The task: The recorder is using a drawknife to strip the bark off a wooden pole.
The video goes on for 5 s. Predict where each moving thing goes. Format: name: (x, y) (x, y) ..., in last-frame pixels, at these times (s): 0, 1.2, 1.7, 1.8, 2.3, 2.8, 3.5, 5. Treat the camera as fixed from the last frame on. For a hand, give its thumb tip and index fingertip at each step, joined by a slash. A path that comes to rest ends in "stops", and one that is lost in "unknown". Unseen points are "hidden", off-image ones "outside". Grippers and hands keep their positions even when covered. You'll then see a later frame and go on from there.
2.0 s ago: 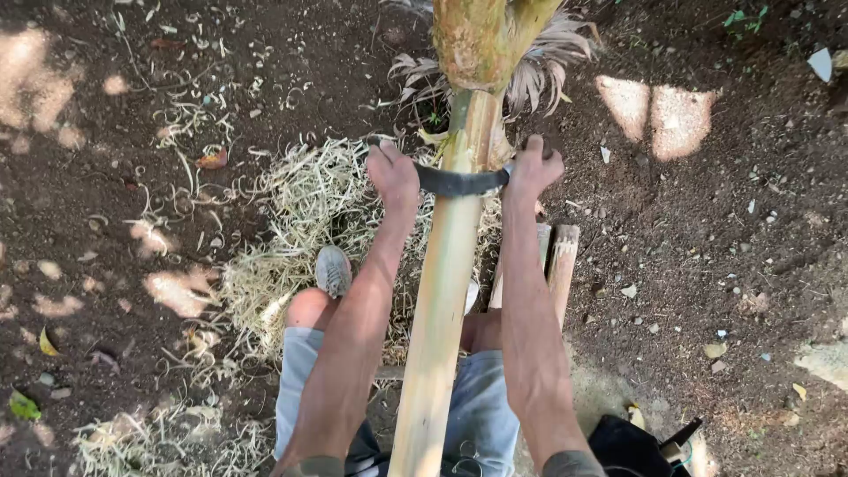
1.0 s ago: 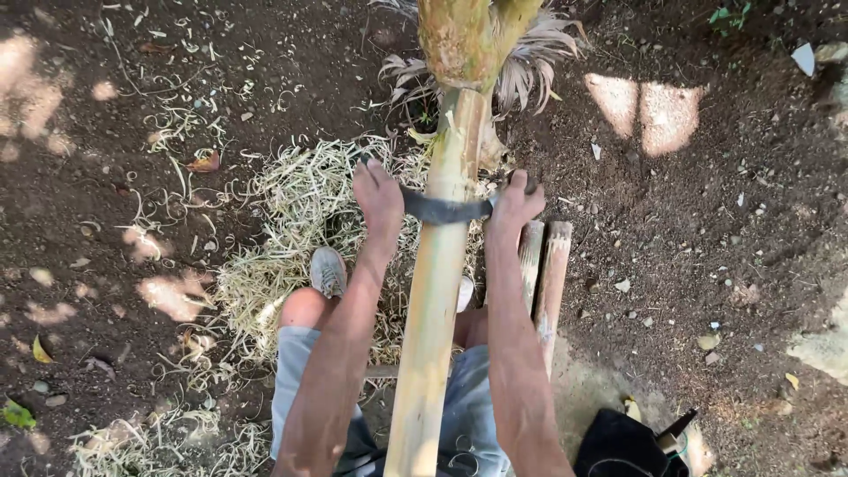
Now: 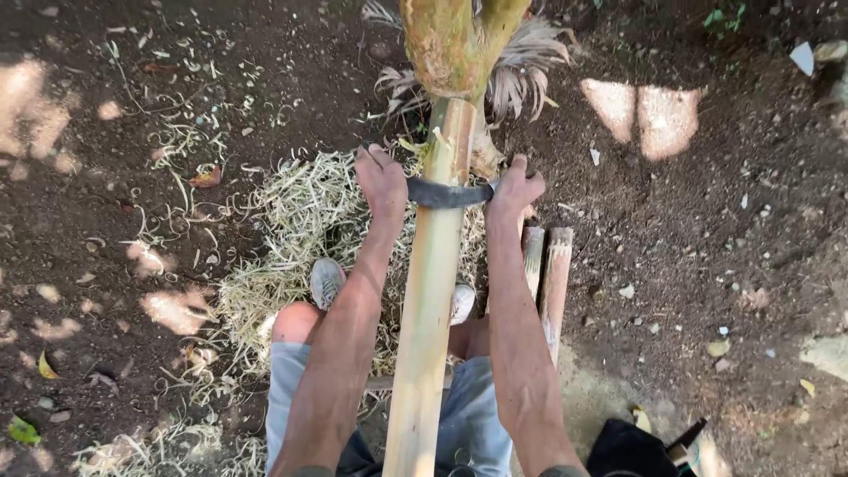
curved dark-bladed knife: (447, 195) (439, 232) (439, 191) (445, 187) (446, 175) (444, 194) (445, 178) (452, 168)
left hand: (375, 144)/(385, 158) (373, 179)/(382, 189) (370, 133)/(379, 146) (375, 128)/(381, 141) (380, 117)/(389, 132) (375, 151)/(385, 163) (374, 128)/(380, 145) (386, 113)/(394, 126)
right hand: (520, 156)/(517, 163) (510, 200)/(505, 202) (510, 171)/(508, 174) (511, 148)/(507, 156) (512, 144)/(510, 152) (518, 155)/(516, 164) (513, 143)/(511, 147) (522, 141)/(514, 150)

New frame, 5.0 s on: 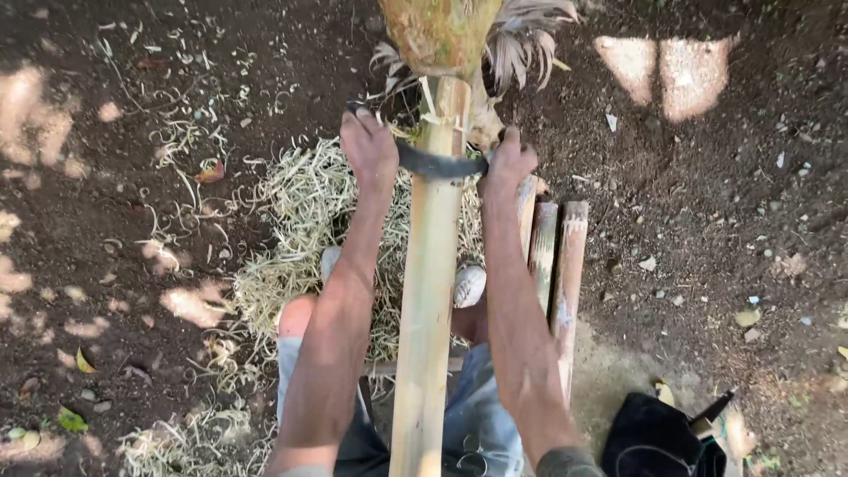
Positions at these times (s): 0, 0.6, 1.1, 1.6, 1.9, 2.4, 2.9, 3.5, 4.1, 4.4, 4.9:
curved dark-bladed knife: (440, 167) (441, 166) (443, 151) (436, 317) (499, 359) (522, 326) (508, 325) (448, 240) (443, 214) (445, 202) (430, 185)
pale shaved bamboo pole: (431, 276) (431, 276) (431, 276) (431, 276) (432, 298) (433, 320) (432, 332) (422, 311) stops
left hand: (363, 115)/(373, 127) (366, 108)/(373, 123) (362, 100)/(372, 115) (373, 314)/(377, 311) outside/(410, 426) outside/(427, 450) (428, 470)/(424, 435) (377, 205)/(389, 219) (365, 173)/(379, 187) (365, 160)/(378, 173) (353, 144)/(363, 161)
right hand: (514, 132)/(507, 141) (511, 130)/(507, 138) (521, 115)/(515, 123) (510, 261)/(505, 263) (546, 321)/(536, 323) (552, 315)/(548, 317) (548, 309)/(543, 311) (526, 186)/(524, 196) (516, 164)/(514, 172) (516, 145)/(520, 151) (507, 151)/(508, 156)

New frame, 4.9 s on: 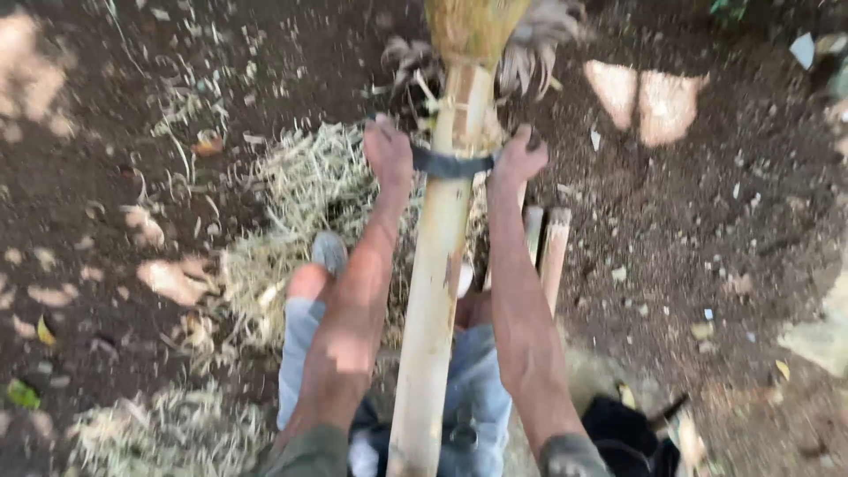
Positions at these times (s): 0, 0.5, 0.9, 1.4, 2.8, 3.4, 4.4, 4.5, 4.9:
curved dark-bladed knife: (452, 166) (446, 155) (457, 182) (456, 165) (450, 172) (459, 177) (455, 170) (454, 164) (461, 138)
left hand: (386, 116)/(392, 134) (382, 113)/(391, 128) (390, 131)/(398, 135) (382, 121)/(396, 133) (381, 136)/(393, 151) (386, 135)/(396, 147) (384, 131)/(392, 139) (386, 128)/(393, 135) (389, 109)/(399, 123)
right hand: (527, 143)/(527, 149) (528, 133)/(539, 145) (530, 131)/(525, 137) (532, 119)/(528, 125) (528, 126)/(526, 132) (537, 127)/(536, 134) (531, 121)/(531, 128) (532, 118)/(532, 124) (538, 88)/(539, 100)

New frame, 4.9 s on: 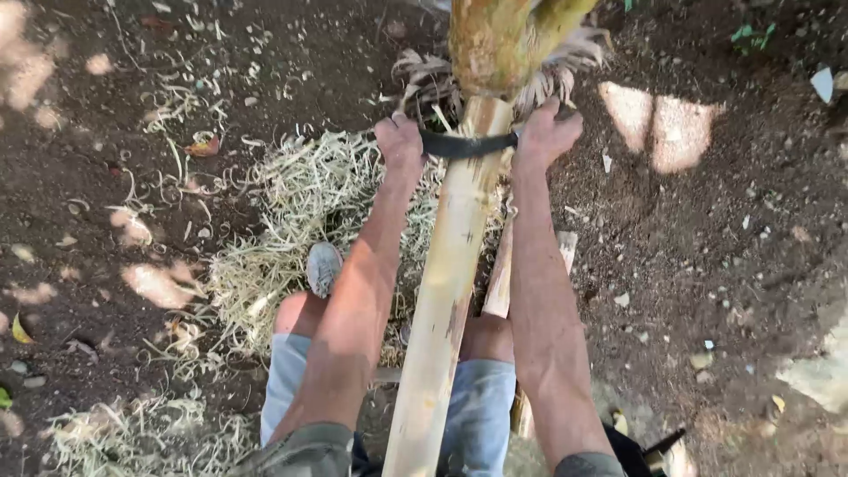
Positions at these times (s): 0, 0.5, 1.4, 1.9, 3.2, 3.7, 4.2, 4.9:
curved dark-bladed knife: (469, 146) (463, 173) (473, 170) (475, 142) (468, 166) (466, 176) (472, 148) (471, 177)
left hand: (395, 110)/(405, 125) (393, 142)/(403, 155) (402, 130)/(410, 142) (404, 100)/(409, 117) (396, 118)/(403, 134) (399, 133)/(405, 145) (400, 101)/(407, 124) (401, 122)/(412, 138)
right hand: (554, 100)/(554, 111) (545, 122)/(549, 128) (555, 132)/(558, 138) (558, 108)/(558, 117) (546, 132)/(545, 136) (548, 143)/(546, 151) (552, 111)/(553, 121) (546, 142)/(545, 148)

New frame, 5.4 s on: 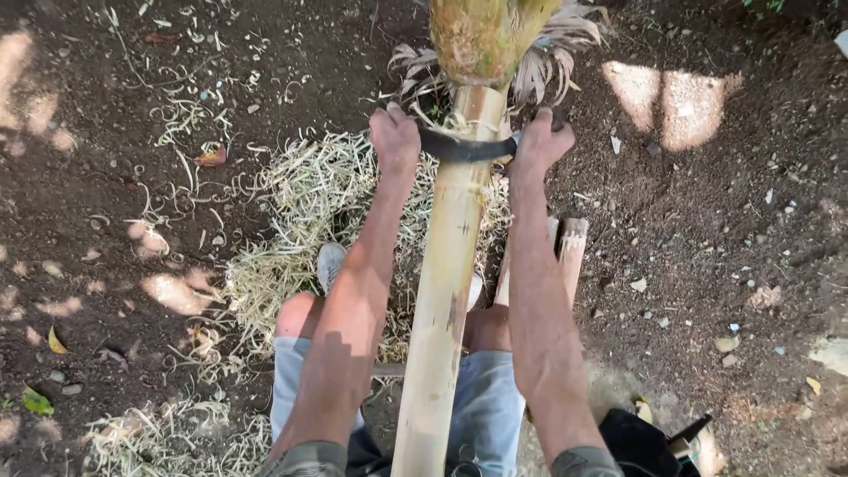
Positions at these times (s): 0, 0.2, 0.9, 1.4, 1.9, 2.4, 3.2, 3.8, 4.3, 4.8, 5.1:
curved dark-bladed knife: (468, 151) (460, 183) (467, 150) (460, 181) (456, 242) (455, 217) (457, 186) (465, 181) (470, 157) (467, 170) (461, 187)
left hand: (392, 104)/(400, 123) (389, 130)/(399, 146) (393, 98)/(399, 119) (391, 125)/(401, 140) (386, 184)/(394, 197) (384, 161)/(395, 174) (393, 122)/(404, 139) (402, 116)/(408, 129) (402, 92)/(406, 113) (404, 106)/(410, 127) (398, 124)/(404, 141)
right hand: (543, 112)/(542, 118) (539, 147)/(536, 156) (545, 110)/(541, 117) (534, 151)/(532, 156) (533, 204)/(530, 205) (531, 183)/(527, 185) (533, 156)/(524, 161) (539, 156)/(533, 158) (544, 129)/(539, 138) (540, 148)/(537, 155) (533, 162)/(528, 164)

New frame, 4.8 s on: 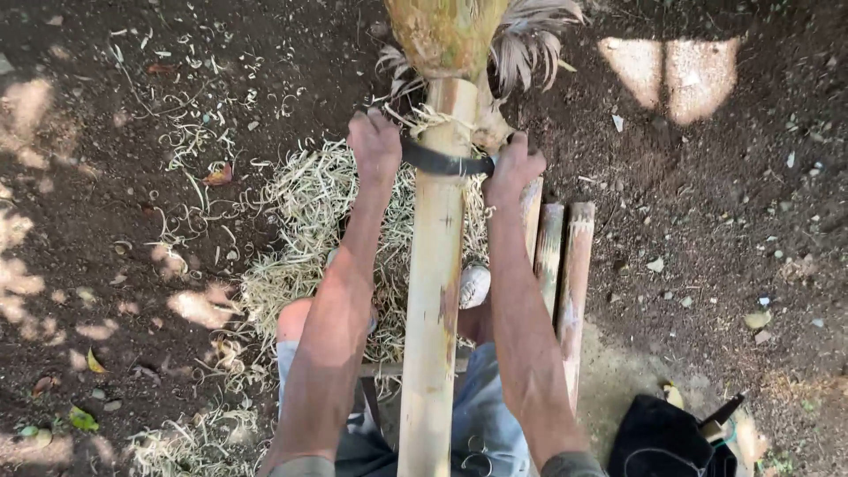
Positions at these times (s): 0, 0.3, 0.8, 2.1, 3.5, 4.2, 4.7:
curved dark-bladed knife: (447, 164) (442, 181) (438, 187) (443, 170) (443, 141) (439, 217) (449, 149)
left hand: (374, 109)/(383, 128) (369, 126)/(378, 142) (364, 133)/(373, 150) (369, 115)/(381, 125) (366, 93)/(377, 109) (361, 175)/(371, 188) (368, 104)/(382, 122)
right hand: (519, 134)/(518, 141) (513, 149)/(509, 152) (511, 152)/(508, 157) (523, 132)/(518, 138) (519, 102)/(517, 109) (514, 169)/(511, 171) (522, 106)/(517, 110)

